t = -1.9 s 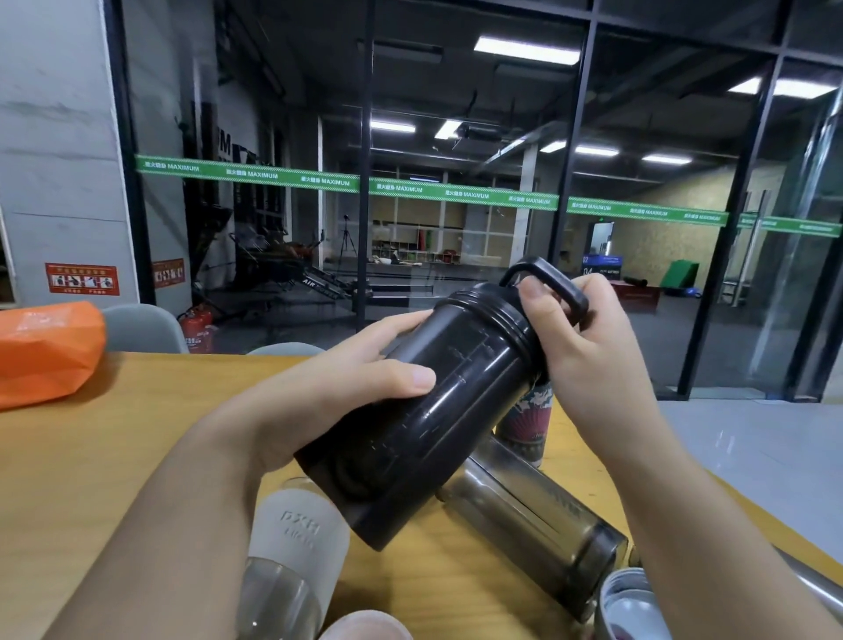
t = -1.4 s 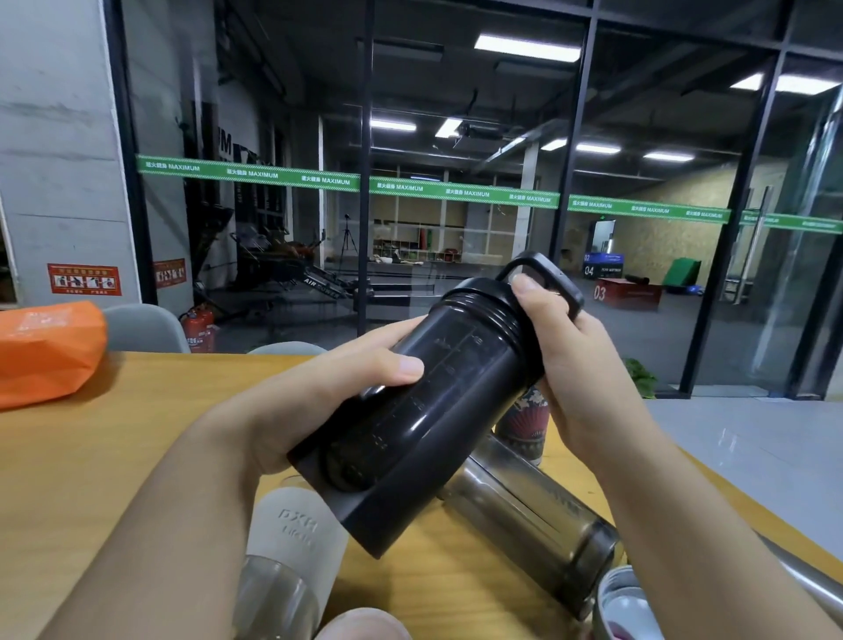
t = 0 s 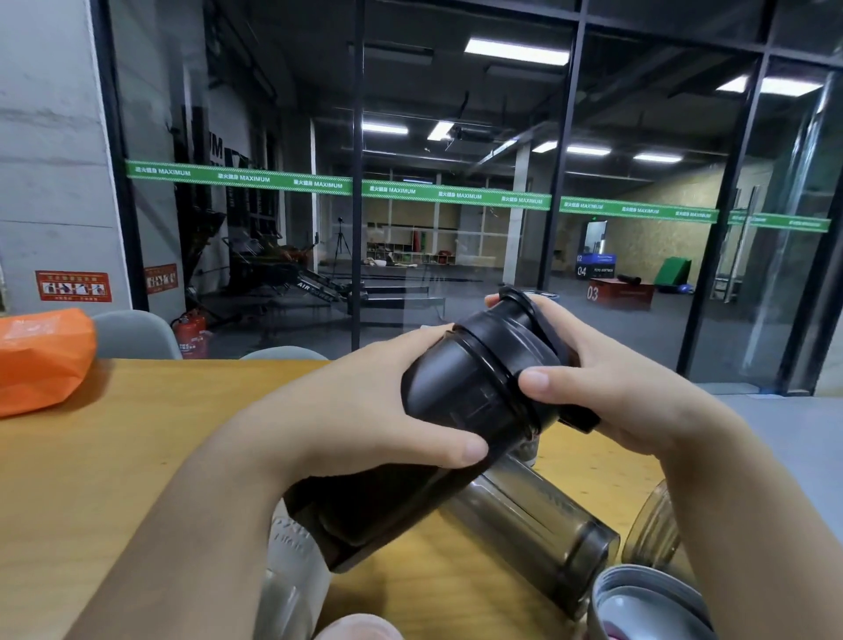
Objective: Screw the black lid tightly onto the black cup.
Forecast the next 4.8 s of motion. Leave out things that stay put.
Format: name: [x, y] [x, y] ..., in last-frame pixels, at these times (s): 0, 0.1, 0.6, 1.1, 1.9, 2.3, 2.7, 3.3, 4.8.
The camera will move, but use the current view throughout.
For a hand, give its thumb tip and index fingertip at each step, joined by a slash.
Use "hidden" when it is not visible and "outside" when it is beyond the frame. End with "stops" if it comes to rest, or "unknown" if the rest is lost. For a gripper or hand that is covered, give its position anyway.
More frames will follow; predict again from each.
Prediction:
black shaker cup: [408, 455] [406, 457] [414, 437] [391, 469] [406, 452] [422, 450] [436, 449] [384, 419] [408, 441]
black lid with loop handle: [516, 350] [516, 350] [513, 374] [493, 361] [493, 368] [510, 387] [532, 392] [468, 332] [505, 332]
left hand: [484, 455]/[504, 346] [482, 452]/[502, 346] [472, 462]/[468, 310] [467, 434]/[473, 352] [471, 457]/[461, 320] [477, 481]/[480, 328] [487, 487]/[495, 328] [451, 426]/[435, 296] [472, 428]/[485, 315]
right hand: [518, 389]/[475, 316] [519, 387]/[472, 316] [476, 349]/[468, 335] [523, 426]/[477, 309] [477, 370]/[469, 344] [484, 357]/[481, 367] [505, 321]/[498, 378] [498, 382]/[478, 289] [520, 369]/[475, 289]

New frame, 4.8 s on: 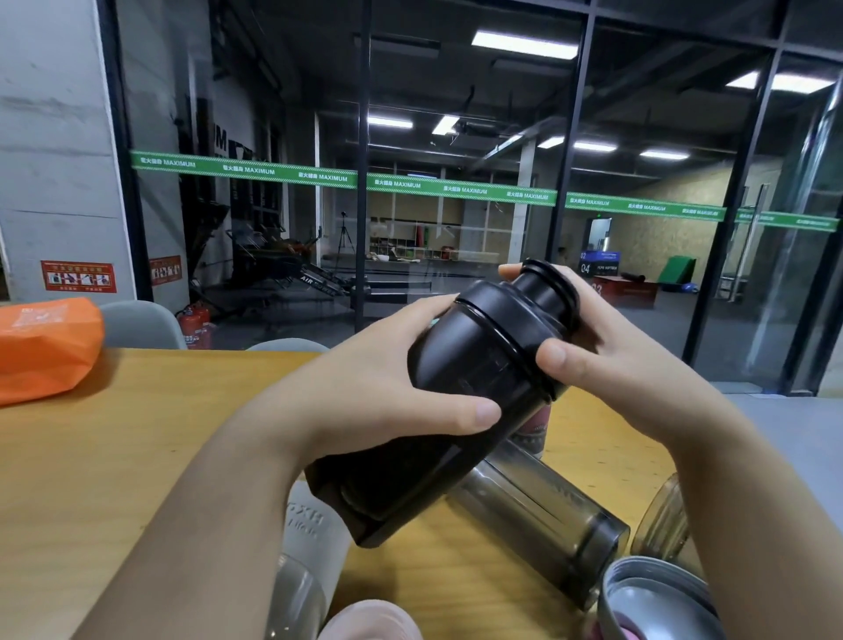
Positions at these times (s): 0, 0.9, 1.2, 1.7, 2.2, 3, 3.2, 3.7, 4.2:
black shaker cup: [424, 429] [452, 409] [450, 420] [437, 427] [435, 406] [446, 384] [440, 396] [466, 418] [480, 410]
black lid with loop handle: hidden [532, 360] [539, 357] hidden [518, 325] [516, 324] [516, 318] [543, 316] [550, 312]
left hand: [490, 416]/[502, 304] [501, 443]/[492, 302] [505, 439]/[487, 296] [494, 406]/[486, 318] [494, 407]/[459, 278] [491, 404]/[463, 263] [497, 393]/[466, 265] [513, 410]/[498, 304] [537, 416]/[486, 276]
right hand: [543, 356]/[492, 278] [498, 311]/[499, 351] [497, 332]/[496, 347] [530, 338]/[499, 267] [489, 325]/[483, 278] [479, 310]/[487, 261] [493, 317]/[493, 250] [507, 310]/[499, 265] [505, 298]/[505, 262]

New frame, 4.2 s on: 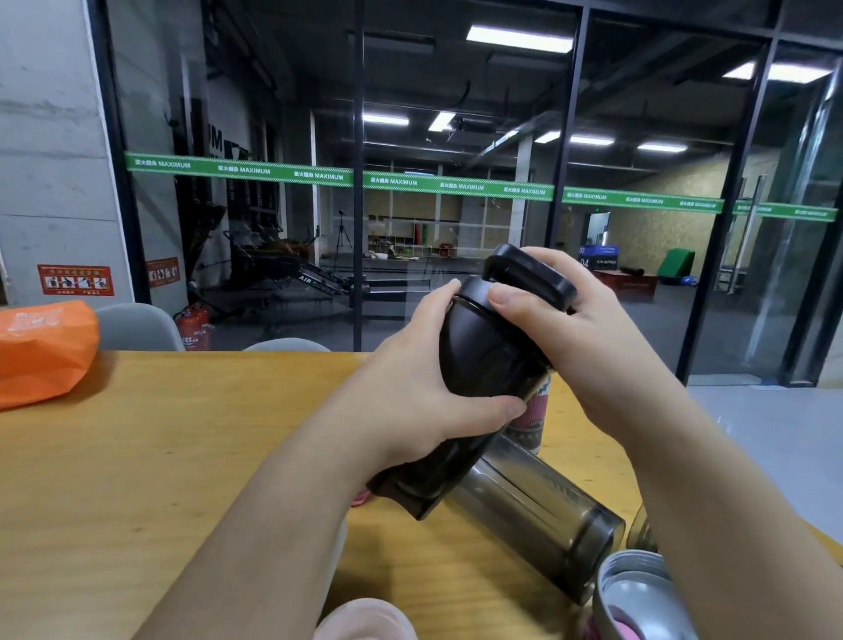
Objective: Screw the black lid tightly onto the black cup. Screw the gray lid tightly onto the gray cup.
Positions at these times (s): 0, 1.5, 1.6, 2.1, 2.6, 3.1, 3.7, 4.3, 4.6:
black shaker cup: [461, 406] [591, 400] [593, 417] [590, 433] [603, 422] stops
black lid with loop handle: [516, 303] [607, 316] [604, 332] [597, 352] [609, 358] stops
gray lid with pink cap: [361, 494] [361, 494] [361, 494] [361, 494] [361, 494] [361, 494] [361, 494] [382, 461] [389, 448]
left hand: [528, 411]/[476, 271] [464, 429]/[434, 357] [465, 427]/[436, 358] [459, 423]/[434, 360] [431, 431]/[410, 377] [427, 434]/[405, 380] [443, 455]/[401, 350] [411, 452]/[357, 406] [415, 444]/[367, 404]
right hand: [494, 292]/[494, 256] [578, 332]/[641, 283] [574, 349]/[635, 299] [571, 377]/[628, 328] [561, 392]/[625, 315] [487, 401]/[521, 285] [464, 445]/[490, 345] [484, 484]/[497, 419] [484, 495]/[500, 434]

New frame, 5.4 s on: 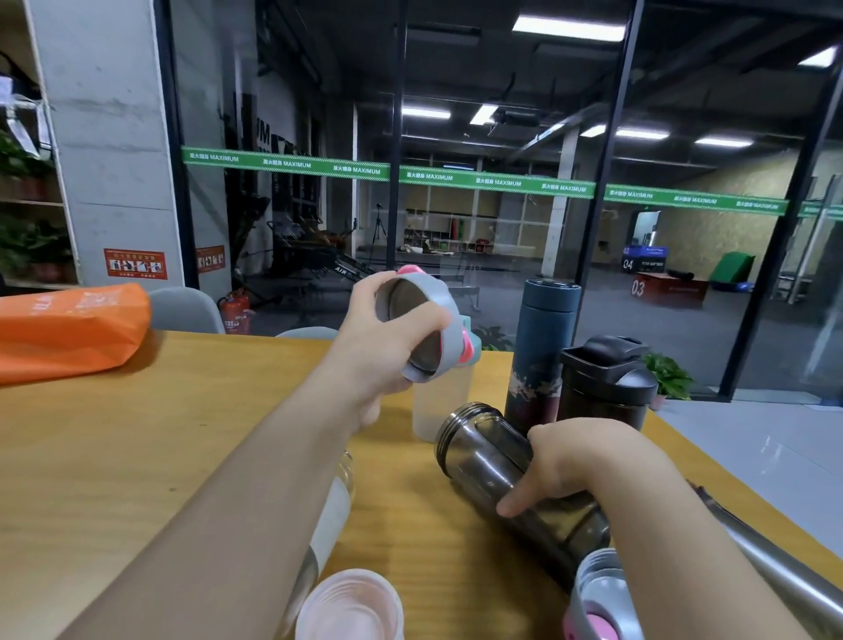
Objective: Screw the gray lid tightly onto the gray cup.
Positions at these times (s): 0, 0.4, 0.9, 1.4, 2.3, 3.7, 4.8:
translucent gray shaker cup: [523, 488] [516, 488] [507, 486] [478, 422] [473, 387] [467, 381] [453, 414]
gray lid with pink cap: [425, 323] [420, 322] [405, 345] [374, 322] [365, 339] [336, 377] [282, 401]
left hand: [450, 313]/[420, 270] [402, 296]/[412, 309] [412, 319]/[402, 332] [409, 292]/[371, 312] [394, 345]/[383, 325] [385, 365]/[370, 340] [345, 487]/[296, 314]
right hand: [492, 510]/[523, 459] [484, 514]/[521, 460] [470, 504]/[503, 434] [449, 444]/[473, 353] [443, 437]/[446, 329] [453, 436]/[453, 329] [507, 388]/[484, 430]

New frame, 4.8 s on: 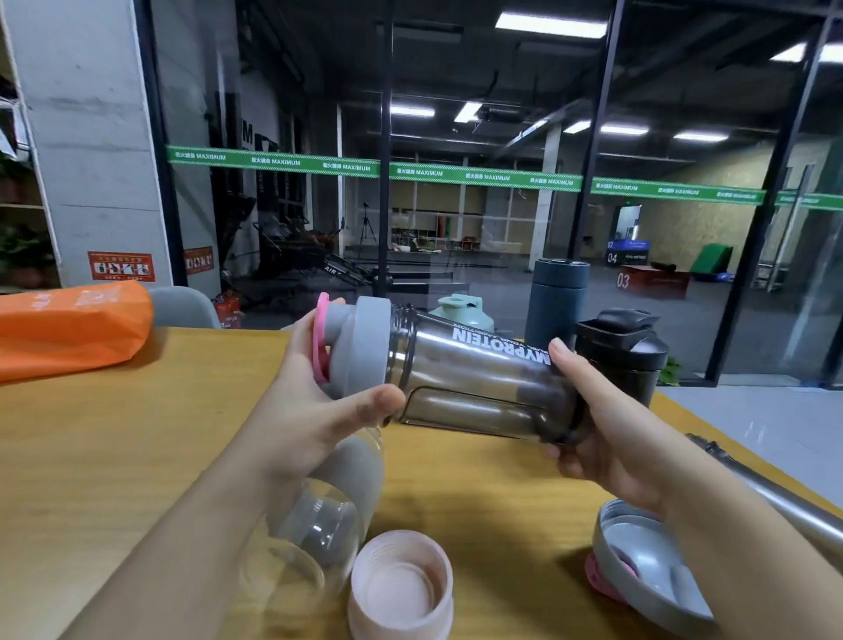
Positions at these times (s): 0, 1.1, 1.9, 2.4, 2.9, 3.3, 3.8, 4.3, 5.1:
translucent gray shaker cup: [487, 377] [499, 365] [492, 366] [491, 368] [485, 379] [473, 369] [476, 370] [473, 384] [474, 380]
gray lid with pink cap: [356, 348] [350, 364] [345, 366] [343, 364] [349, 360] [328, 368] stops
left hand: [411, 431]/[339, 282] [384, 355]/[378, 325] [376, 354]/[381, 333] [381, 375]/[360, 311] [392, 417]/[342, 314] [365, 364]/[365, 338] [364, 371]/[364, 332] [371, 377]/[359, 321] [375, 385]/[359, 323]
right hand: [541, 348]/[514, 393] [565, 351]/[558, 347] [562, 379]/[547, 307] [551, 366]/[533, 329] [547, 356]/[506, 390] [543, 400]/[532, 310] [555, 356]/[516, 351] [522, 373]/[513, 344] [539, 367]/[525, 386]

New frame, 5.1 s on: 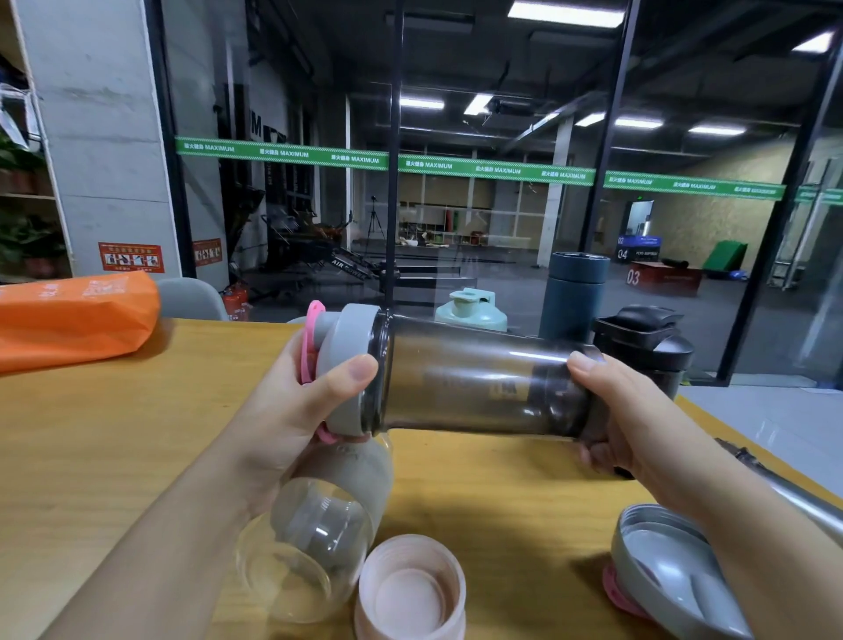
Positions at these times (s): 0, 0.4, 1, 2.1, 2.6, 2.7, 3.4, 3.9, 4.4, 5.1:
translucent gray shaker cup: [490, 379] [489, 380] [464, 367] [492, 385] [476, 371] [478, 371] [491, 377] [491, 374] [468, 367] [479, 374]
gray lid with pink cap: [342, 368] [347, 361] [318, 360] [349, 361] [330, 362] [332, 362] [341, 357] [341, 355] [327, 364] [331, 362]
left hand: [387, 384]/[370, 317] [384, 412]/[352, 294] [341, 337]/[355, 331] [379, 418]/[353, 296] [355, 351]/[370, 328] [355, 351]/[370, 332] [369, 369]/[362, 310] [371, 385]/[352, 305] [336, 332]/[370, 338] [359, 346]/[383, 330]
right hand: [561, 367]/[543, 387] [565, 350]/[518, 389] [538, 452]/[548, 317] [561, 349]/[536, 427] [517, 452]/[546, 324] [517, 457]/[547, 332] [571, 412]/[542, 346] [550, 377]/[524, 368] [522, 461]/[562, 303] [536, 437]/[552, 342]

